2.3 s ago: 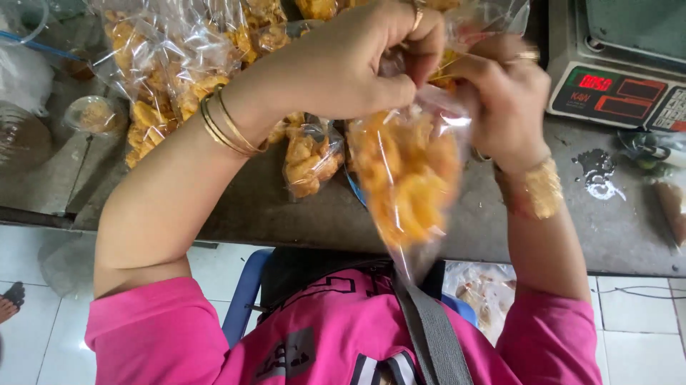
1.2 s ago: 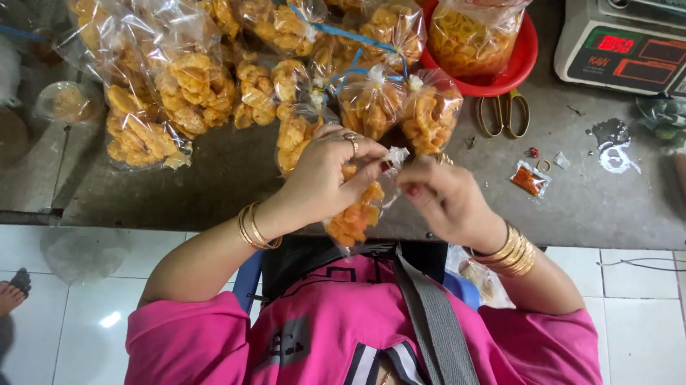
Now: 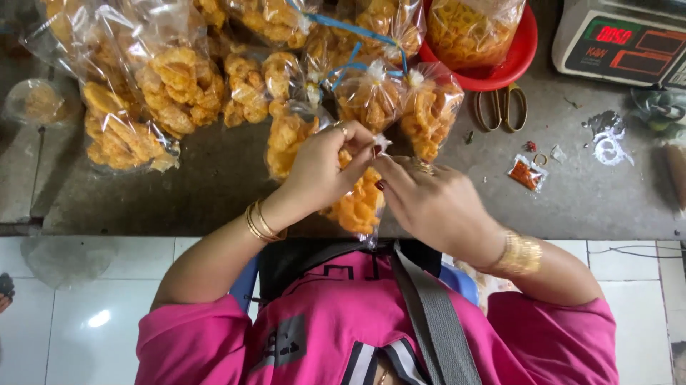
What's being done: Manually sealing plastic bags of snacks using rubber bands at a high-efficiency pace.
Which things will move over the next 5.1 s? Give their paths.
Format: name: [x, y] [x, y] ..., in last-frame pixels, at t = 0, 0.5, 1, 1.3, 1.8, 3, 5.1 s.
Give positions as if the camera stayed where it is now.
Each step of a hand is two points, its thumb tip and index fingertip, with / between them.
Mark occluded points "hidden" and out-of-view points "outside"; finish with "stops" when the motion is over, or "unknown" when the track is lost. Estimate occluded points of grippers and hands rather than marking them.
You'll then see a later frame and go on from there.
clear bag of orange snacks: [359, 201] [361, 201] [363, 182] [388, 167] [467, 259] outside hidden
yellow rubber band: hidden hidden outside [400, 135] hidden hidden hidden
left hand: [373, 153]/[376, 147] [371, 177]/[380, 168] [370, 142]/[379, 153] [392, 147]/[396, 133] [374, 181]/[377, 175] outside [360, 174]/[344, 123]
right hand: [389, 182]/[376, 164] [464, 13]/outside outside [412, 131]/[405, 123] [352, 204]/[342, 204] outside outside

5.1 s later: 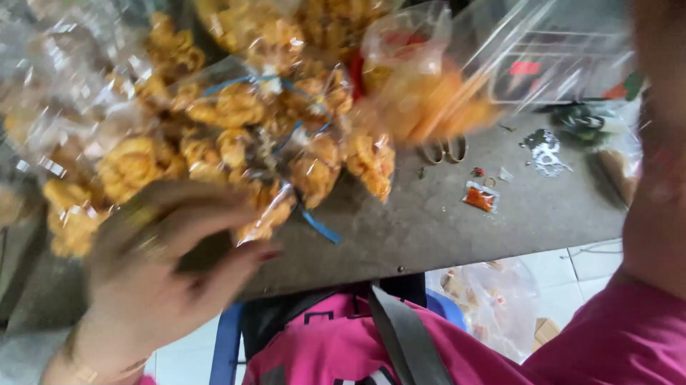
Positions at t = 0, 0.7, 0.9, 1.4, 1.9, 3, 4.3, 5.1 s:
clear bag of orange snacks: [439, 102] [316, 241] [313, 241] [319, 253] [342, 251] [325, 230] [330, 228] [334, 220]
left hand: [278, 252]/[252, 212] [304, 199]/[306, 176] [300, 204]/[301, 179] [335, 244]/[341, 221] [349, 248]/[335, 233] [290, 215]/[293, 202] [320, 196]/[337, 213] [332, 200]/[341, 185]
right hand: outside/[604, 58] [399, 259]/[374, 205] [374, 259]/[364, 215] [392, 225]/[380, 230] [398, 226]/[396, 218] [400, 194]/[389, 186] [381, 194]/[362, 207] [353, 199]/[349, 191]

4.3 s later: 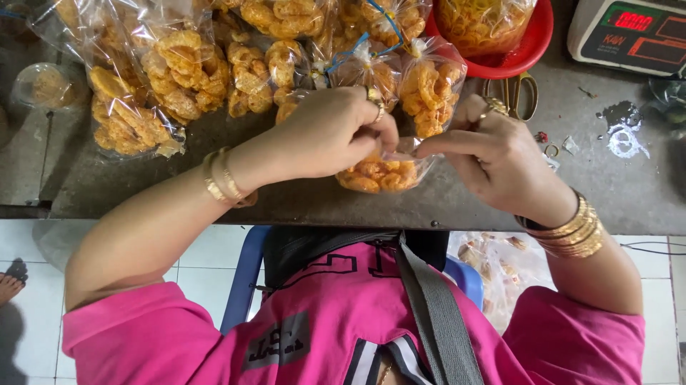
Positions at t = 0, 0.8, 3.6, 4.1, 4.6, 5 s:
clear bag of orange snacks: [379, 169] [384, 162] [385, 149] [393, 154] [365, 189] [364, 183]
yellow rubber band: hidden hidden hidden [423, 84] [390, 133] [408, 130]
left hand: [374, 132]/[389, 154] [384, 141]/[398, 125] [397, 109]/[403, 105] [404, 116]/[413, 86] [384, 137]/[382, 146] [372, 134]/[370, 139]
right hand: [443, 139]/[418, 150] [408, 142]/[406, 132] unknown

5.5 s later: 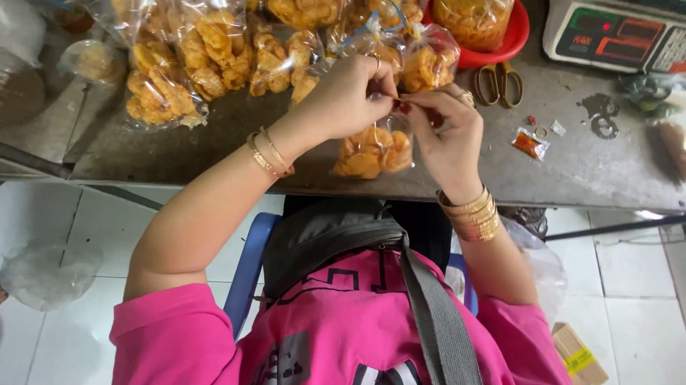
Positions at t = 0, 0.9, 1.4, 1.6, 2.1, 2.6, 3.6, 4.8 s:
clear bag of orange snacks: [374, 147] [415, 117] [424, 120] [468, 121] [497, 185] [391, 194] [391, 184] [377, 139]
yellow rubber band: [397, 98] [430, 110] [430, 133] [394, 159] [392, 145] hidden hidden hidden
left hand: [388, 99]/[389, 108] [440, 96]/[430, 102] [415, 118]/[410, 108] [414, 105]/[417, 93] [405, 117]/[415, 112] [413, 159]/[427, 143] [411, 162]/[411, 156] [388, 112]/[379, 106]
right hand: [411, 111]/[405, 104] [442, 131]/[426, 114] [432, 150]/[447, 156] [364, 209]/[374, 201] [371, 181]/[369, 153] [415, 172]/[404, 156] [429, 155]/[419, 155] [463, 119]/[460, 102]

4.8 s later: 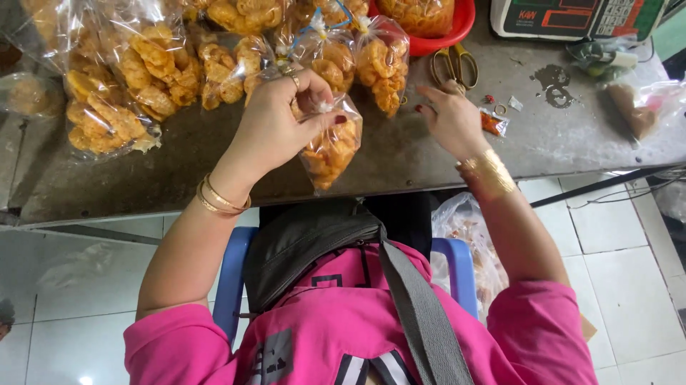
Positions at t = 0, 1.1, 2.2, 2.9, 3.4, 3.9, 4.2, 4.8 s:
clear bag of orange snacks: [329, 144] [350, 150] [323, 236] outside outside outside stops
clear bag of orange snacks: [158, 64] [158, 64] [158, 64] [158, 64] [158, 64] [158, 64] [147, 50] [324, 131]
left hand: [338, 114]/[327, 109] [372, 105]/[373, 108] [351, 218]/[362, 165] outside outside outside outside [282, 24]/[282, 19]
right hand: [421, 108]/[416, 91] [397, 112]/[392, 109] [362, 223]/[340, 201] outside outside outside outside [340, 43]/[367, 23]

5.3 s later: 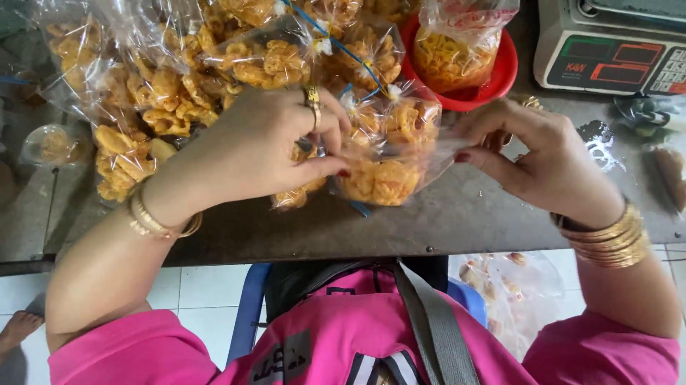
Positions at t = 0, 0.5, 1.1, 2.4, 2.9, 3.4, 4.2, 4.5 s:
clear bag of orange snacks: [383, 176] [378, 186] [369, 189] [382, 188] [377, 194] [381, 183] [455, 224] [401, 82]
left hand: [343, 169]/[328, 158] [348, 174]/[369, 151] [350, 156]/[375, 176] [389, 172]/[395, 153] [381, 167]/[389, 163] [384, 148]/[389, 147] [418, 147]/[419, 144] [392, 79]/[394, 86]
right hand: [464, 159]/[468, 141] [440, 167]/[433, 132] [425, 159]/[406, 169] [402, 161]/[394, 143] unknown

